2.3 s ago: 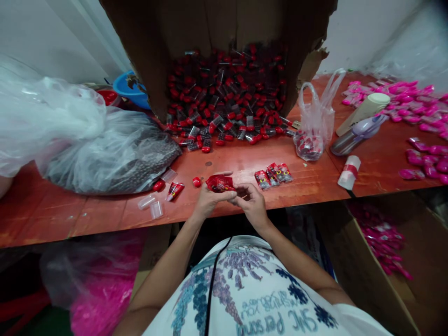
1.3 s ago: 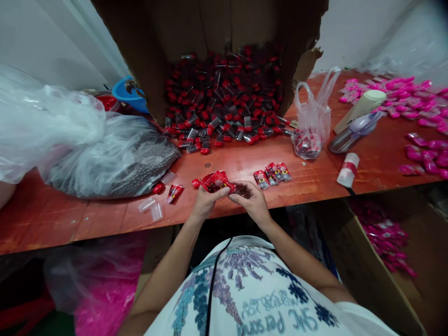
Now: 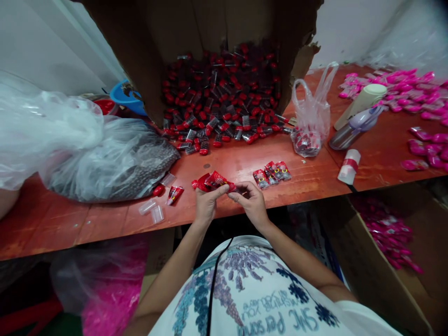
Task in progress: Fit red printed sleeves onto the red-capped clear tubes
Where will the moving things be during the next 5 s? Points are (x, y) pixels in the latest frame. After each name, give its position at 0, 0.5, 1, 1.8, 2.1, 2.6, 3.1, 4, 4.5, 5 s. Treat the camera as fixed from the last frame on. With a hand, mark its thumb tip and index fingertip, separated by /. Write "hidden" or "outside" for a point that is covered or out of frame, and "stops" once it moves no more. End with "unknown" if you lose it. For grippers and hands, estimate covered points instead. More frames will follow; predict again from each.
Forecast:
left hand: (229, 186)/(224, 184) (229, 189)/(224, 179) (230, 189)/(227, 181) (229, 185)/(222, 179) (229, 186)/(224, 180) (225, 187)/(217, 178) (230, 188)/(221, 174) (237, 189)/(232, 184) (228, 183)/(220, 175) (230, 183)/(224, 176)

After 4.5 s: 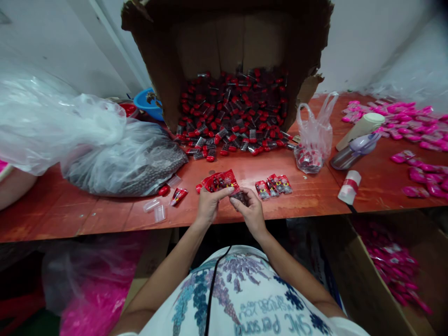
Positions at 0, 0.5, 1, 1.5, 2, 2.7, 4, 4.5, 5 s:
bunch of red printed sleeves: (211, 184) (213, 185) (214, 184) (208, 187) (213, 192) (207, 189) (210, 191) stops
red printed sleeve: (230, 181) (227, 183) (230, 181) (229, 180) (232, 180) (223, 191) (227, 188) (222, 185) (222, 188)
red-capped clear tube: (241, 197) (241, 196) (239, 195) (234, 201) (235, 201) (232, 205) (240, 197) (236, 198) (238, 201)
left hand: (233, 188)/(226, 181) (235, 189)/(229, 182) (234, 188)/(228, 181) (223, 187)/(220, 189) (233, 193)/(229, 191) (222, 189)/(223, 183) (226, 190)/(226, 188) (227, 193)/(225, 189) (234, 195)/(228, 194)
right hand: (233, 200)/(235, 191) (234, 200)/(236, 191) (232, 201)/(238, 184) (239, 194)/(232, 197) (241, 196)/(234, 199) (235, 196)/(227, 200) (238, 200)/(236, 190) (232, 202)/(235, 189) (231, 203)/(234, 197)

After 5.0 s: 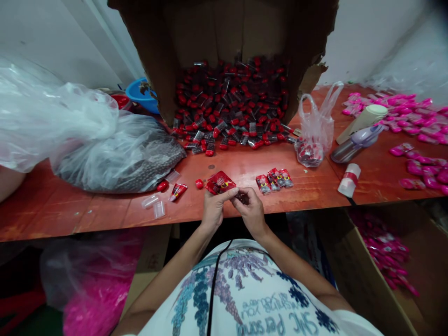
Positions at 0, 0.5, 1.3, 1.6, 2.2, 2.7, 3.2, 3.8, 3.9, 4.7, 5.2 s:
bunch of red printed sleeves: (213, 186) (218, 184) (219, 187) (221, 186) (219, 183) (222, 183) (215, 182) (215, 183) (207, 183) (214, 180) (213, 179)
red printed sleeve: (224, 183) (226, 180) (228, 181) (230, 178) (229, 179) (234, 179) (229, 175) (233, 170) (236, 167) (232, 174) (229, 178)
red-capped clear tube: (241, 196) (240, 194) (242, 194) (240, 196) (240, 197) (246, 194) (243, 190) (241, 187) (241, 186) (237, 192) (235, 196)
left hand: (237, 190)/(230, 189) (238, 189)/(233, 190) (236, 189)/(233, 189) (234, 188)/(235, 186) (239, 190)/(237, 180) (243, 190)/(236, 186) (237, 186)/(231, 179) (229, 181)/(226, 179) (221, 177)/(222, 179) (232, 185)/(227, 188) (233, 190)/(232, 178)
right hand: (234, 198)/(236, 192) (233, 198)/(237, 192) (236, 197)/(240, 192) (238, 196)/(240, 192) (238, 196)/(238, 192) (239, 196)/(242, 190) (239, 197)/(242, 185) (243, 191)/(244, 181) (244, 190)/(245, 181) (240, 195)/(242, 187) (237, 197)/(234, 190)

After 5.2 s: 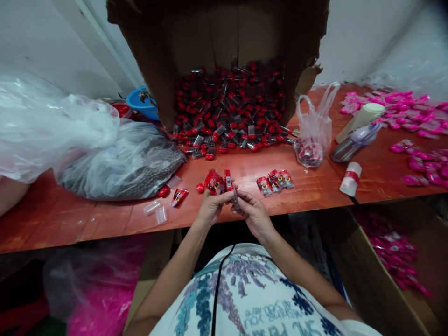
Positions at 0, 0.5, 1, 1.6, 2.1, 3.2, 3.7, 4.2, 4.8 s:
bunch of red printed sleeves: (214, 183) (211, 186) (214, 186) (211, 190) (213, 188) (215, 187) (216, 193) (218, 195) (216, 196)
red printed sleeve: (229, 181) (228, 180) (229, 181) (236, 172) (228, 181) (227, 184) (230, 181) (231, 183) (227, 187)
red-capped clear tube: (236, 199) (240, 193) (242, 195) (241, 190) (238, 196) (238, 197) (238, 196) (238, 199) (233, 206)
left hand: (234, 193)/(232, 181) (229, 187)/(227, 195) (228, 188)/(227, 195) (227, 189)/(227, 187) (230, 190)/(225, 188) (235, 191)/(230, 193) (231, 189)/(230, 197) (233, 194)/(231, 194) (229, 201)/(231, 189)
right hand: (238, 201)/(235, 193) (238, 199)/(240, 187) (241, 198)/(241, 190) (244, 193)/(242, 186) (239, 199)/(239, 190) (238, 198)/(236, 193) (241, 197)/(240, 192) (238, 198)/(238, 195) (234, 202)/(231, 204)

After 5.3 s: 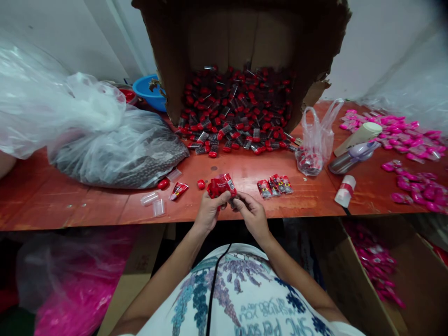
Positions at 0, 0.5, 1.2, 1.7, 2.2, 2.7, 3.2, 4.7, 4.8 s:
bunch of red printed sleeves: (214, 189) (216, 190) (221, 188) (226, 190) (221, 187) (217, 187) (223, 186) stops
red printed sleeve: (227, 185) (231, 186) (234, 186) (234, 192) (232, 185) (230, 184) (232, 183) (236, 186) (237, 185)
red-capped clear tube: (236, 200) (242, 200) (244, 200) (246, 199) (245, 196) (243, 198) (245, 198) (248, 199) (250, 199)
left hand: (232, 193)/(225, 193) (236, 194)/(226, 199) (238, 196)/(231, 195) (244, 199)/(238, 185) (240, 193)/(233, 191) (235, 189)/(233, 187) (242, 191)/(238, 185) (244, 194)/(236, 178) (244, 195)/(238, 178)
right hand: (236, 202)/(232, 193) (237, 203)/(235, 197) (236, 204)/(235, 203) (239, 201)/(237, 199) (241, 199)/(242, 189) (238, 201)/(236, 196) (240, 202)/(240, 194) (242, 203)/(240, 199) (243, 202)/(239, 198)

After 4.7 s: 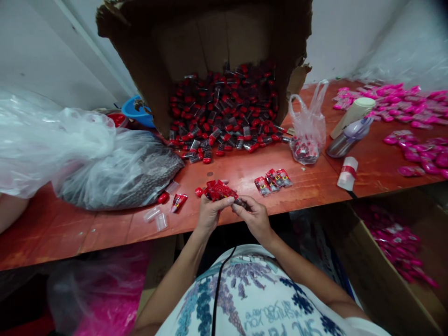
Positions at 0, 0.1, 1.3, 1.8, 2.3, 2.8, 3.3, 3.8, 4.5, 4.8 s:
bunch of red printed sleeves: (212, 191) (212, 191) (217, 196) (216, 195) (221, 197) (216, 197) (223, 197) (221, 204) (195, 199) (194, 202)
red printed sleeve: (225, 191) (225, 190) (230, 192) (227, 191) (231, 193) (231, 192) (233, 191) (264, 173) stops
red-capped clear tube: (239, 202) (241, 202) (241, 201) (240, 201) (243, 203) (240, 200) (244, 197) (265, 181) stops
round red cap: (199, 192) (199, 192) (199, 192) (199, 192) (199, 192) (199, 192) (199, 192) (199, 192) (220, 186) (205, 162)
left hand: (234, 198)/(226, 183) (234, 199)/(227, 182) (236, 199)/(231, 197) (235, 198)/(229, 188) (239, 200)/(235, 196) (233, 199)/(227, 204) (235, 199)/(234, 201) (227, 201)/(231, 197) (205, 201)/(205, 199) (197, 200)/(198, 199)
right hand: (235, 206)/(233, 203) (235, 205)/(232, 202) (238, 205)/(237, 191) (233, 208)/(233, 192) (237, 207)/(238, 200) (238, 206)/(240, 194) (244, 199)/(243, 192) (232, 194)/(232, 189) (209, 175)/(207, 179) (205, 168)/(205, 158)

